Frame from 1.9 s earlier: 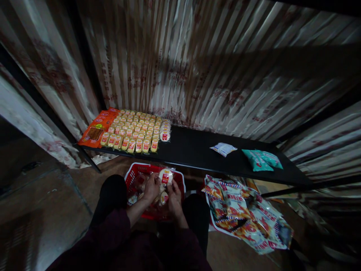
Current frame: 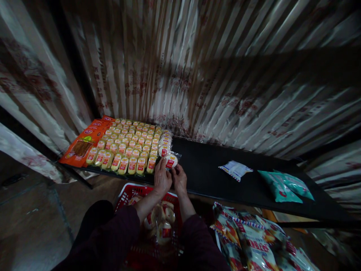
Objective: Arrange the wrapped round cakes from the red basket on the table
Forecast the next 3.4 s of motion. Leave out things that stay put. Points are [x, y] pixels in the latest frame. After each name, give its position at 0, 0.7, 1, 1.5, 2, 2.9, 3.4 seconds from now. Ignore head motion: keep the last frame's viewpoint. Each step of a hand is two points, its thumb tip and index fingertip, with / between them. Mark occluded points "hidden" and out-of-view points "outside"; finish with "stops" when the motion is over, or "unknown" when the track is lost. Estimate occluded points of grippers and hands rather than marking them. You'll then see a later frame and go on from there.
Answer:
wrapped round white cake with red label: [170, 161] [167, 157] [167, 156] [165, 155] [165, 155] stops
left hand: [166, 172]/[167, 159] [168, 169]/[166, 158] [169, 169]/[168, 159] [167, 171]/[168, 160] [166, 172]/[168, 160] [165, 172]/[167, 160] [163, 185]/[167, 175]
right hand: [173, 168]/[173, 164] [172, 164]/[171, 159] [172, 163]/[171, 159] [171, 162]/[170, 159] [169, 161]/[173, 154] [171, 167]/[173, 161] [168, 183]/[165, 175]

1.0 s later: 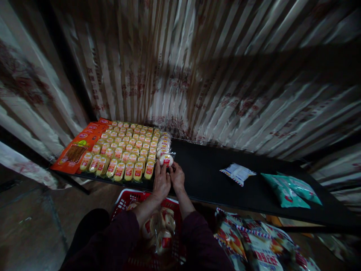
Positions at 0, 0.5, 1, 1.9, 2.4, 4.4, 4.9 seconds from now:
left hand: [168, 174]/[167, 163] [166, 176]/[167, 164] [165, 178]/[167, 164] [164, 177]/[165, 165] [162, 191]/[165, 180] [156, 249]/[160, 228] [148, 238]/[149, 230]
right hand: [171, 168]/[170, 163] [170, 166]/[168, 162] [168, 165]/[172, 158] [170, 172]/[172, 165] [167, 189]/[164, 181] [158, 229]/[160, 219] [164, 235]/[163, 227]

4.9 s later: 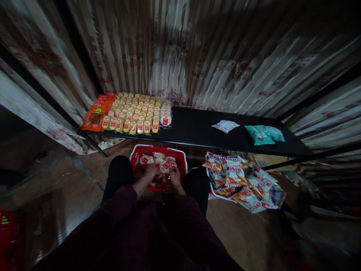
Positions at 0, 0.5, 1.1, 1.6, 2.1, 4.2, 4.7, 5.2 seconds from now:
wrapped round white cake with red label: [166, 166] [165, 167] [161, 167] [162, 165] [163, 163] [161, 164] [162, 163] [168, 158]
left hand: [160, 169]/[160, 166] [162, 170]/[161, 171] [159, 168]/[159, 165] [157, 163]/[157, 162] [158, 164]/[158, 160] [162, 168]/[161, 165] [162, 167]/[161, 164] [163, 161]/[164, 157]
right hand: [171, 166]/[169, 164] [165, 169]/[168, 166] [166, 167]/[167, 166] [165, 167]/[167, 167] [165, 167]/[167, 166] [165, 168]/[163, 168] [166, 167]/[166, 164] [172, 160]/[170, 159]

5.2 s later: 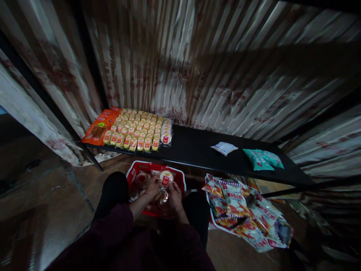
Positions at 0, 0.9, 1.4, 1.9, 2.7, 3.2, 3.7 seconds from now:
wrapped round white cake with red label: [166, 178] [169, 155] [169, 148] [170, 144] [167, 141] stops
left hand: [160, 181]/[162, 177] [162, 157]/[163, 152] [161, 153]/[163, 147] [165, 153]/[167, 145] [166, 156]/[169, 147] stops
right hand: [170, 182]/[168, 180] [173, 157]/[173, 155] [172, 150]/[172, 149] [173, 146]/[173, 146] [171, 144]/[171, 143] stops

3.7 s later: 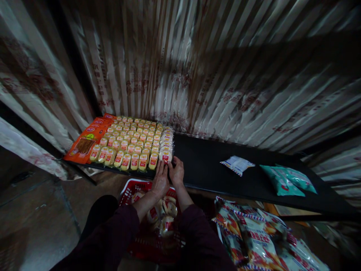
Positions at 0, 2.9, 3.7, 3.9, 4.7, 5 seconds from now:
left hand: [165, 177]/[168, 165] [146, 216]/[147, 216] [154, 218]/[153, 215] [153, 216]/[154, 214] [155, 217]/[156, 210] [157, 217]/[156, 210]

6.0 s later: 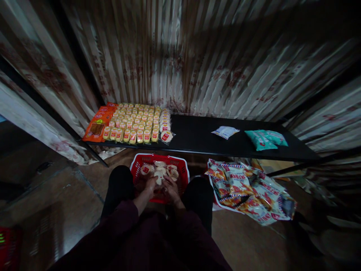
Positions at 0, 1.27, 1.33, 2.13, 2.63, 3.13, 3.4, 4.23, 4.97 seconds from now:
wrapped round white cake with red label: [159, 179] [165, 172] [166, 171] [169, 149] [168, 140] [167, 138] [168, 137] stops
left hand: [159, 176]/[159, 176] [161, 176]/[161, 172] [161, 175]/[162, 171] [162, 152]/[163, 149] [161, 149]/[162, 141] [162, 149]/[164, 142] [163, 149]/[166, 142] [165, 148]/[167, 139] [165, 148]/[168, 139]

